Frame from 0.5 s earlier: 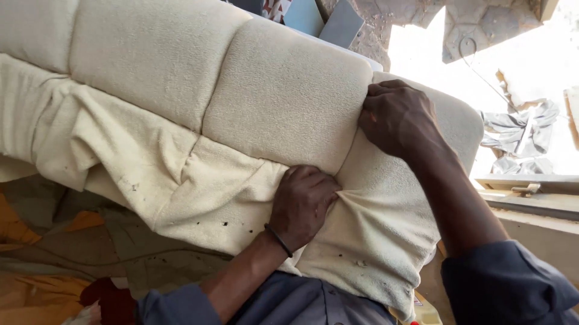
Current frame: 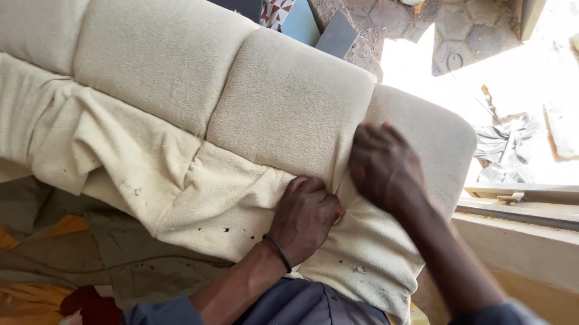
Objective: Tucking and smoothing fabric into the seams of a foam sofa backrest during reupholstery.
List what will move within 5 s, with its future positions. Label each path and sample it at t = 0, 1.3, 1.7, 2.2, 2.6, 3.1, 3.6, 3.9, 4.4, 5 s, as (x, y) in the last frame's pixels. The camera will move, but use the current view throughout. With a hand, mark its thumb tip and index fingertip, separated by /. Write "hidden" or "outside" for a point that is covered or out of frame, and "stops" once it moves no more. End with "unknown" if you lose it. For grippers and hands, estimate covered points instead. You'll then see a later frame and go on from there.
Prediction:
cream fabric-covered foam sofa backrest: (257, 146) (257, 148) (260, 149) (267, 151) (272, 149) (268, 145) (257, 149) (255, 150) (251, 142) (255, 144)
left hand: (347, 209)/(332, 211) (345, 172)/(328, 169) (332, 170)/(318, 182) (364, 130)/(371, 114) (365, 134)/(376, 116) (386, 128)/(371, 118) (379, 120)/(366, 112) (359, 123)/(364, 106) (356, 141)/(364, 100) (341, 155)/(352, 134)
right hand: (356, 156)/(355, 162) (328, 239)/(335, 202) (351, 207)/(344, 169) (333, 179)/(333, 166) (440, 162)/(469, 133) (409, 156)/(435, 127) (402, 105)/(400, 116) (362, 107)/(366, 90) (364, 138)/(366, 101) (359, 178)/(362, 133)

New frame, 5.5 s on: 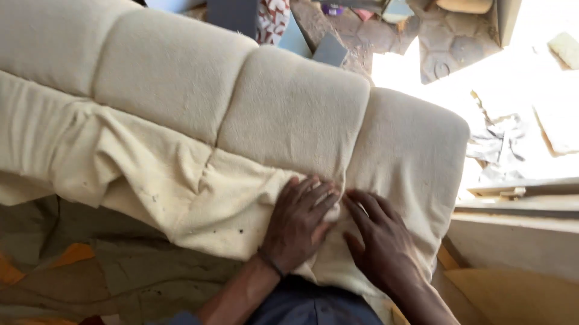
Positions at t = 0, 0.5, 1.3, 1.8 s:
left hand: (333, 220)/(340, 193) (341, 217)/(334, 205) (337, 245)/(340, 248) (328, 276)/(333, 261)
right hand: (346, 233)/(345, 196) (366, 247)/(369, 226) (358, 271)/(351, 269) (343, 297)/(357, 279)

